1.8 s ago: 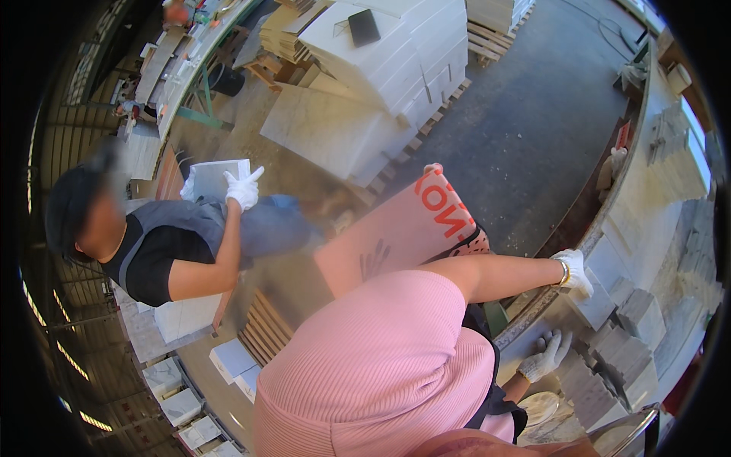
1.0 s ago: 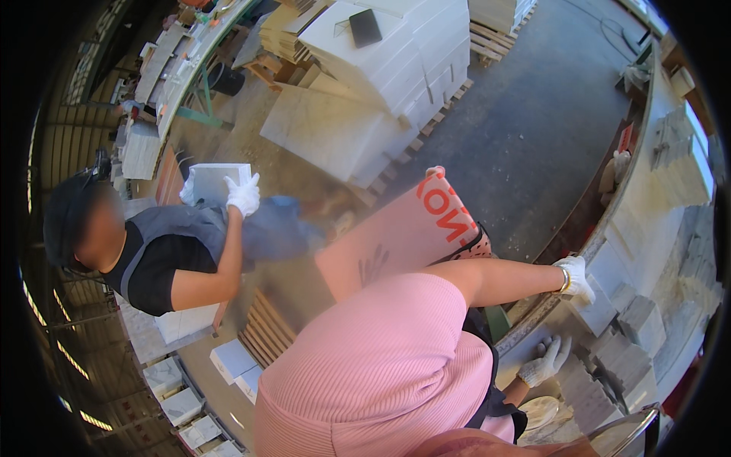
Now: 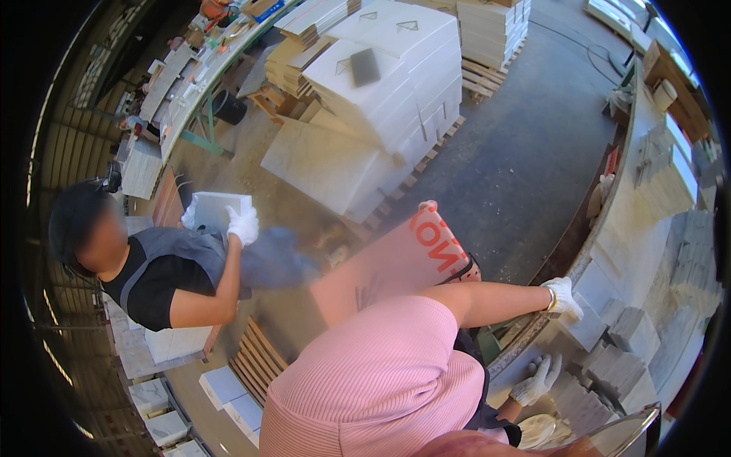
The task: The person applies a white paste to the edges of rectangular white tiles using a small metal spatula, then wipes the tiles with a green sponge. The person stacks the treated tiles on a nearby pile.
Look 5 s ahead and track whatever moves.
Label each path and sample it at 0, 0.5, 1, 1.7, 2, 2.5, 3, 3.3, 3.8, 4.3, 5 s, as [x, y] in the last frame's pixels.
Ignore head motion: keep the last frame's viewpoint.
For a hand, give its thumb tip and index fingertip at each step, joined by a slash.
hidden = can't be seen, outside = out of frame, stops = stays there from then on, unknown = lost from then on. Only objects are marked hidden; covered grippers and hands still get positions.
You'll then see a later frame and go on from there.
bundle of white marble tiles: [585, 326] [585, 326] [583, 323] [571, 314] [570, 311] [556, 341] [502, 399] [504, 396] [501, 395] [503, 399] outside
left hand: [579, 321]/[561, 299] [576, 319]/[562, 295] [574, 318]/[561, 295] [558, 296]/[553, 296] [554, 295]/[554, 299] [526, 320]/[548, 300] [498, 364]/[531, 381] [498, 359]/[540, 368] [498, 355]/[534, 370] [495, 356]/[530, 374] [430, 447]/[461, 432]
right hand: [549, 359]/[558, 354] [548, 359]/[557, 354] [544, 361]/[555, 357] [551, 357]/[556, 353] [566, 325]/[579, 329] [527, 355]/[545, 347] [474, 389]/[486, 411] [481, 386]/[491, 415] [481, 387]/[486, 408] [476, 385]/[490, 408] outside

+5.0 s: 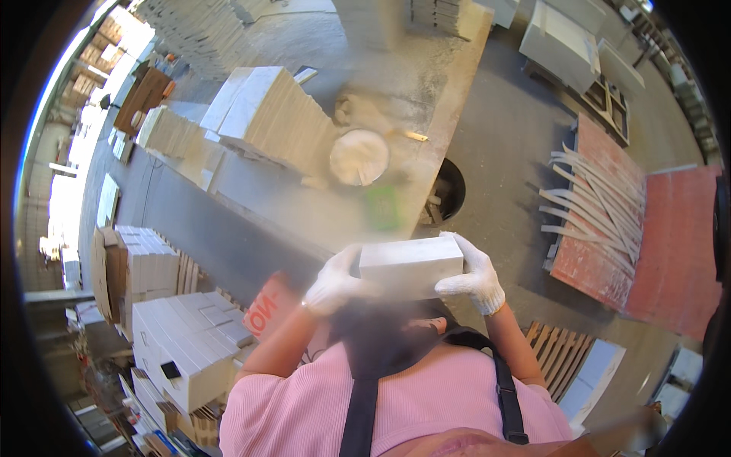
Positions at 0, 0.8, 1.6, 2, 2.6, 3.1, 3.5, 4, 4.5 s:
bundle of white marble tiles: [411, 265] [481, 201] [475, 138] [431, 69] outside outside outside outside outside
left hand: [382, 288]/[376, 251] [464, 217]/[452, 205] [471, 161]/[456, 153] [420, 86]/[408, 89] outside outside outside outside outside
right hand: [436, 286]/[441, 236] [517, 185]/[493, 170] [494, 107]/[470, 111] [439, 35]/[421, 45] outside outside outside outside outside

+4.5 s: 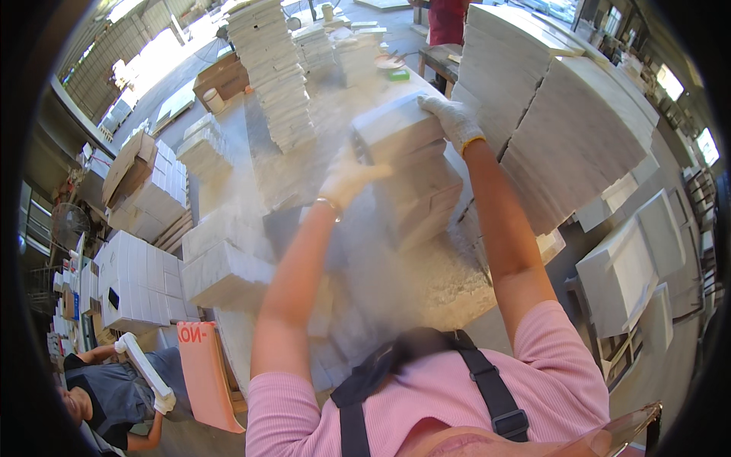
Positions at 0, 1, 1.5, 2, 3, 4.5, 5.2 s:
bundle of white marble tiles: [396, 128] [395, 133] [417, 127] [419, 139] [393, 141] stops
left hand: [393, 170]/[354, 130] [390, 174]/[364, 129] [399, 178]/[369, 158] [358, 113]/[367, 115] [327, 116]/[340, 112] [383, 181]/[354, 148] [380, 182]/[357, 144]
right hand: [418, 100]/[427, 108] [441, 142]/[427, 115] [458, 149]/[451, 139] [462, 125]/[453, 110] [446, 105]/[426, 107] stops

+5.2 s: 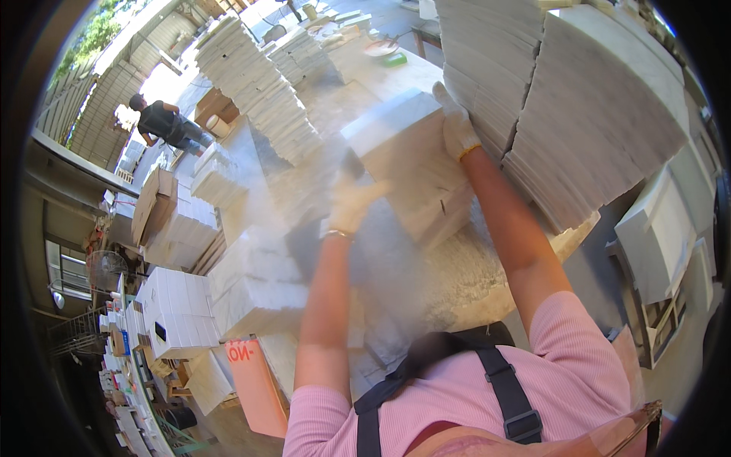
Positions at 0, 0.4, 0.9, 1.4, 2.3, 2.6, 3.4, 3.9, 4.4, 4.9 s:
left hand: [389, 181]/[358, 145] [377, 172]/[327, 134] [366, 171]/[320, 138] [395, 361]/[364, 314] [392, 452]/[369, 433] outside/[373, 448] outside outside [280, 446]/[273, 437] [267, 415]/[262, 399]
right hand: [438, 82]/[425, 93] [450, 83]/[427, 85] [471, 96]/[450, 84] [429, 293]/[419, 278] [402, 419]/[396, 409] [412, 420]/[407, 411] [334, 452]/[334, 443] [311, 435]/[311, 427] [290, 389]/[292, 383] [286, 382]/[290, 384]

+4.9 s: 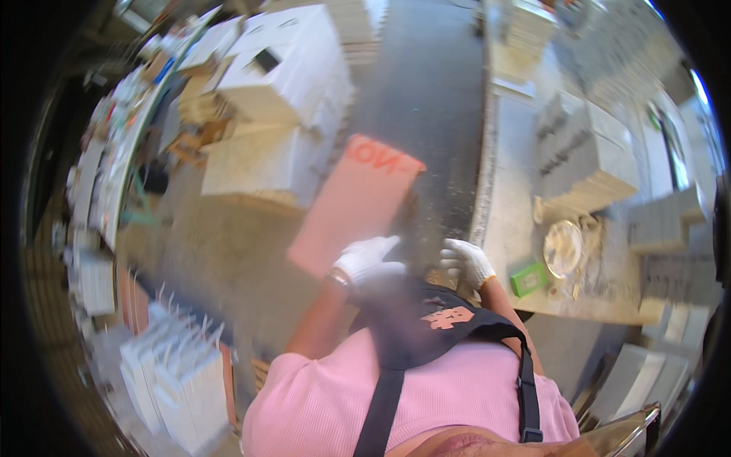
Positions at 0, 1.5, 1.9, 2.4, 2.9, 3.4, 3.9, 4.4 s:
left hand: [401, 269]/[392, 239] [458, 251]/[465, 222] [538, 180]/[539, 165] [571, 152]/[575, 134] [573, 168]/[583, 147] [566, 165]/[580, 151] [562, 162]/[577, 148] [562, 164]/[574, 144]
right hand: [451, 242]/[444, 246] [509, 305]/[501, 289] [545, 312]/[545, 294] [627, 214]/[636, 215] [605, 164]/[627, 171] [603, 167]/[616, 161] [560, 164]/[581, 153] [620, 186]/[635, 194]

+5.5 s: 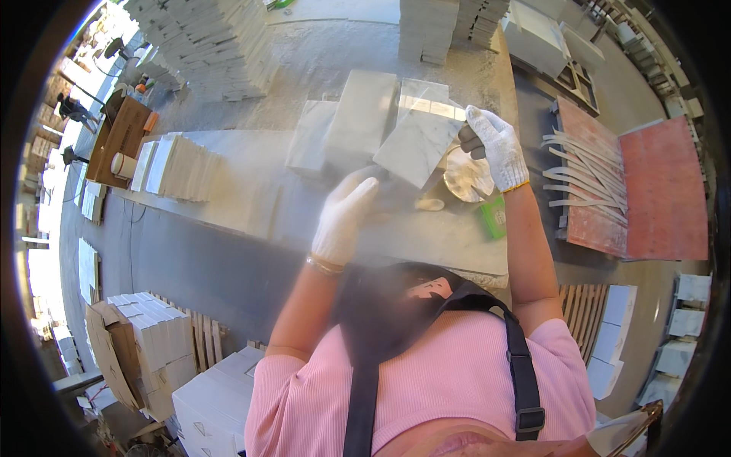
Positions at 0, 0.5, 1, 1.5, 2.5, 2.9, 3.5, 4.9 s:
grey-veined white marble tile: [419, 142] [435, 151] [447, 187] [458, 203] [444, 215] [441, 212] [435, 212] [416, 147]
left hand: [372, 181]/[382, 171] [372, 183]/[405, 184] [384, 191]/[431, 203] [427, 238]/[437, 219] [408, 244]/[419, 226] [402, 244]/[414, 233] [400, 245]/[407, 230] [385, 183]/[390, 168]
right hand: [470, 112]/[462, 117] [481, 115]/[475, 120] [491, 139]/[481, 143] [489, 175]/[481, 154] [504, 153]/[474, 164] [501, 153]/[471, 162] [501, 154]/[469, 163] [454, 116]/[445, 104]

